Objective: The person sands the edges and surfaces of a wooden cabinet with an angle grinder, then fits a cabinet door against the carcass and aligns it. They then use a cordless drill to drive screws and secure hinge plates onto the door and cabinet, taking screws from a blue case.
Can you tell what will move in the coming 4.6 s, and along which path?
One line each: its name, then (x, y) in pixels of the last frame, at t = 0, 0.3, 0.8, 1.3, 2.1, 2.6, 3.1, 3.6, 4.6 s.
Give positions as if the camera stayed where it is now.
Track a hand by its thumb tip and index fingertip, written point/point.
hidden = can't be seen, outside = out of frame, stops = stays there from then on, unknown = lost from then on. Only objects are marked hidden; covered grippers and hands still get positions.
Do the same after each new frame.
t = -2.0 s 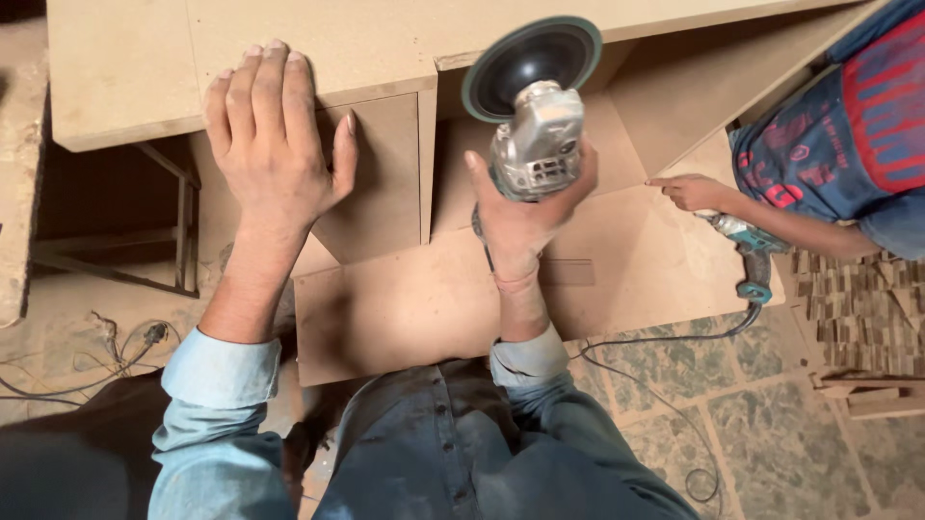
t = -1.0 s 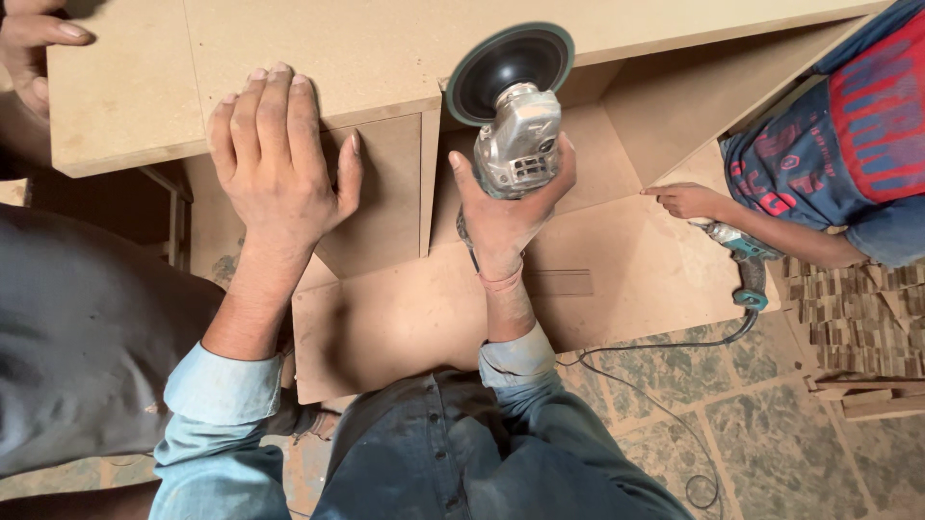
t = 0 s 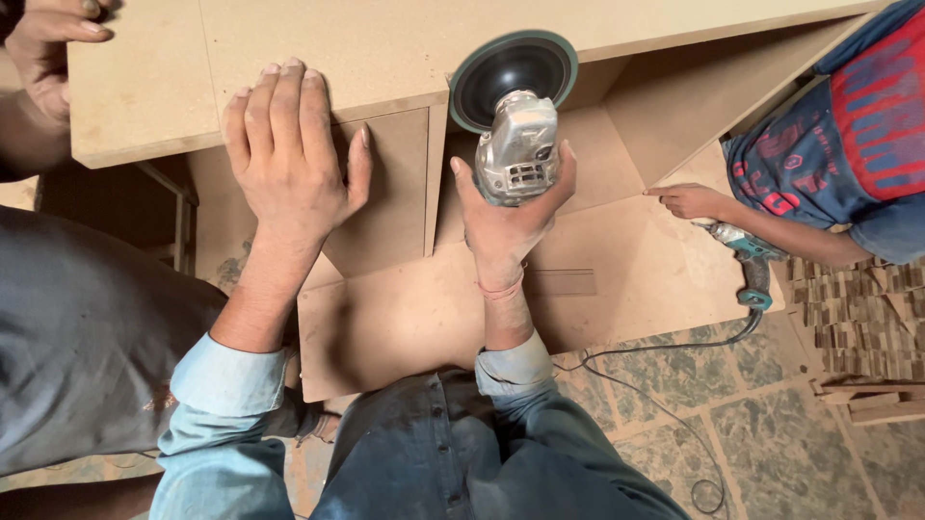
angle grinder with sanding disc: (516, 150) (518, 147) (538, 136) (525, 146) (594, 134) (615, 246) (629, 318) (639, 369) (685, 330)
wooden cabinet carcass: (442, 113) (447, 113) (450, 103) (451, 105) (446, 100) (446, 100) (446, 100) (479, 205) (454, 220)
left hand: (349, 127)/(308, 81) (356, 131)/(316, 83) (352, 126)/(311, 78) (355, 126)/(312, 79) (379, 118)/(323, 72) unknown
right hand: (459, 164)/(567, 143) (461, 161)/(568, 142) (479, 150)/(585, 133) (465, 157)/(570, 143) (540, 128)/(637, 129) (576, 241)/(663, 227) (595, 329)/(661, 294) (612, 384)/(666, 346) (656, 329)/(711, 310)

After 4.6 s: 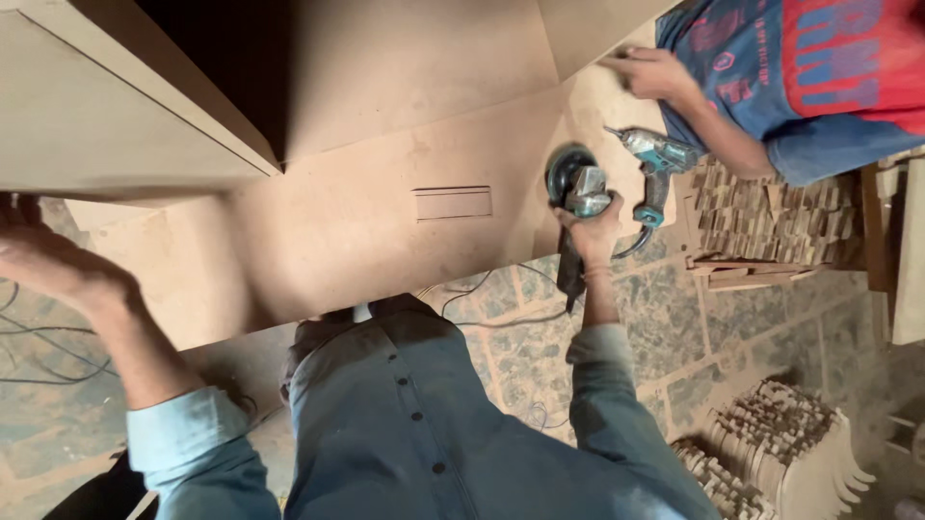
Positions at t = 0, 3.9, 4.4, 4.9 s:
angle grinder with sanding disc: (581, 214) (598, 244) (598, 244) (583, 242)
wooden cabinet carcass: (325, 79) (341, 100) (373, 130) (369, 112)
right hand: (556, 212)/(610, 192) outside outside (609, 209)/(643, 177)

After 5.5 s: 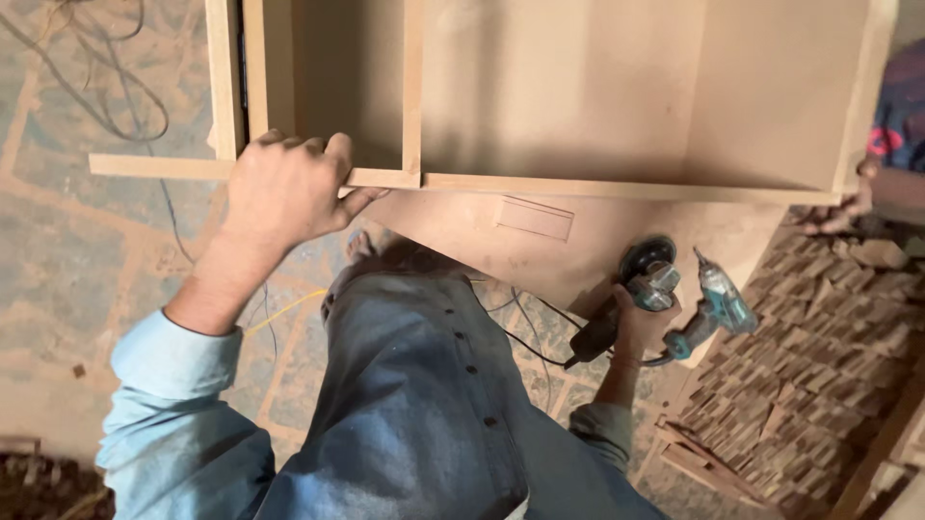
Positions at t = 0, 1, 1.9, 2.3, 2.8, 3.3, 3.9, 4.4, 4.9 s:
angle grinder with sanding disc: (629, 300) (562, 260) (558, 214) (566, 206) (610, 194) (536, 191) (562, 197) (544, 189) (573, 187)
wooden cabinet carcass: (528, 79) (499, 109) (499, 108) (501, 102) (505, 97) (501, 95) (509, 93) (507, 84) (515, 73)
left hand: (382, 189)/(324, 174) (413, 187)/(388, 188) (415, 188)/(400, 194) (419, 185)/(399, 191) (415, 181)/(402, 186) (424, 186)/(402, 184) (419, 182)/(403, 187) (435, 182)/(409, 180) (434, 175)/(413, 176)
right hand: (619, 287)/(667, 288) (550, 312)/(633, 225) (529, 283)/(591, 184) (534, 281)/(601, 183) (571, 286)/(660, 186) (519, 276)/(586, 170) (534, 284)/(609, 186) (521, 276)/(595, 170) (541, 273)/(622, 175)

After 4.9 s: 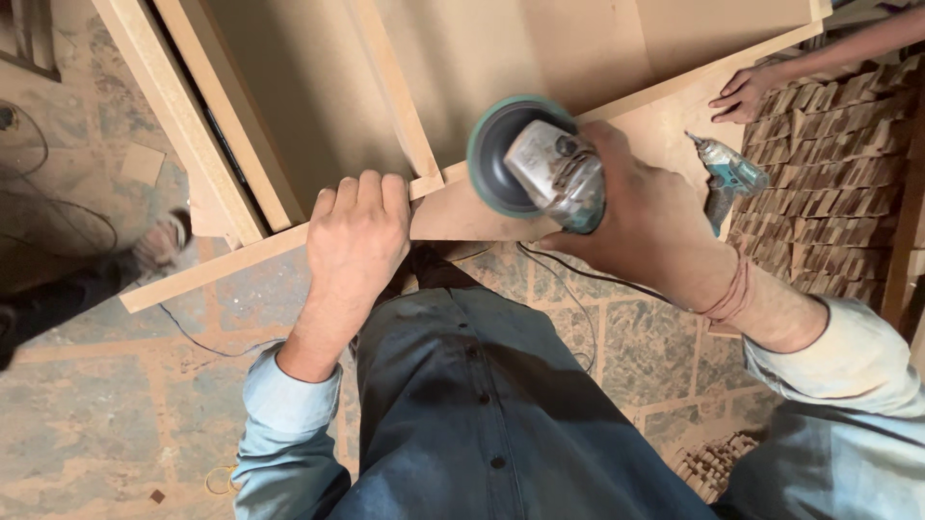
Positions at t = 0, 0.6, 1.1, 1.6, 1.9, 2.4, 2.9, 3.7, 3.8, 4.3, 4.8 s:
angle grinder with sanding disc: (561, 176) (583, 160) (678, 180) (618, 246) (618, 222) (619, 221) (626, 259) (576, 302) (572, 307) (588, 290) (627, 231)
wooden cabinet carcass: (441, 65) (449, 47) (455, 50) (470, 54) stops
left hand: (404, 194)/(386, 205) (384, 187)/(378, 195) (420, 204)/(444, 154) (429, 259)/(413, 212) (438, 239)/(377, 201) (381, 216)/(339, 201) (452, 264)/(445, 240) (541, 314)/(549, 230) (540, 312)/(544, 235) (462, 221)/(397, 166) (461, 251)/(397, 204)
right hand: (545, 245)/(585, 124) (550, 228)/(597, 107) (622, 223)/(701, 135) (595, 243)/(646, 226) (592, 220)/(647, 204) (593, 221)/(647, 206) (624, 258)/(619, 231) (552, 337)/(568, 258) (549, 340)/(566, 262) (574, 293)/(595, 244) (606, 225)/(656, 209)

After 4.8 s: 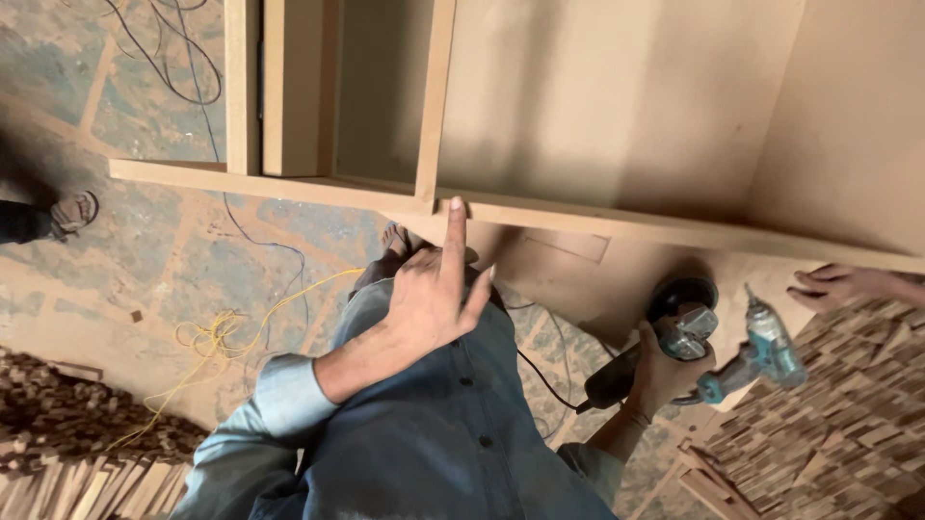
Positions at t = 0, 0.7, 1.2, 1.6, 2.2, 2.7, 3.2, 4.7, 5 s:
angle grinder with sanding disc: (658, 344) (688, 329) (704, 319) stops
wooden cabinet carcass: (549, 101) (575, 39) (545, 54) (536, 52) (609, 28) (699, 3) outside (598, 42) outside
left hand: (486, 276)/(452, 205) outside outside outside outside outside outside outside outside
right hand: (644, 325)/(701, 339) (666, 311)/(737, 342) outside outside outside outside outside (522, 234)/(578, 226) (714, 246)/(788, 302)

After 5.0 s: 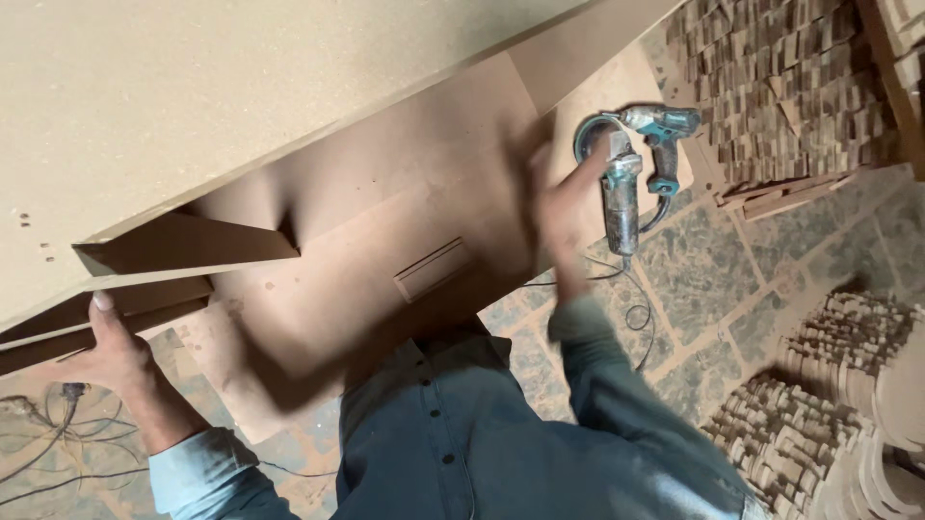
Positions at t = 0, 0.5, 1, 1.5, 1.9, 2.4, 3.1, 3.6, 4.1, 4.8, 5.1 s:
wooden cabinet carcass: (289, 130) (306, 158) (299, 113) (322, 105) stops
cabinet door with metal hinges: hidden hidden hidden hidden hidden outside outside outside outside outside (610, 431)
left hand: (82, 295)/outside (134, 303)/(46, 332) (101, 267)/(21, 296) (435, 287)/(415, 264) (609, 302)/(609, 298) (713, 351)/(732, 345) (859, 350)/outside (853, 314)/(892, 295) (783, 296)/(775, 310) (432, 415)/(452, 413) (395, 409)/(402, 398)

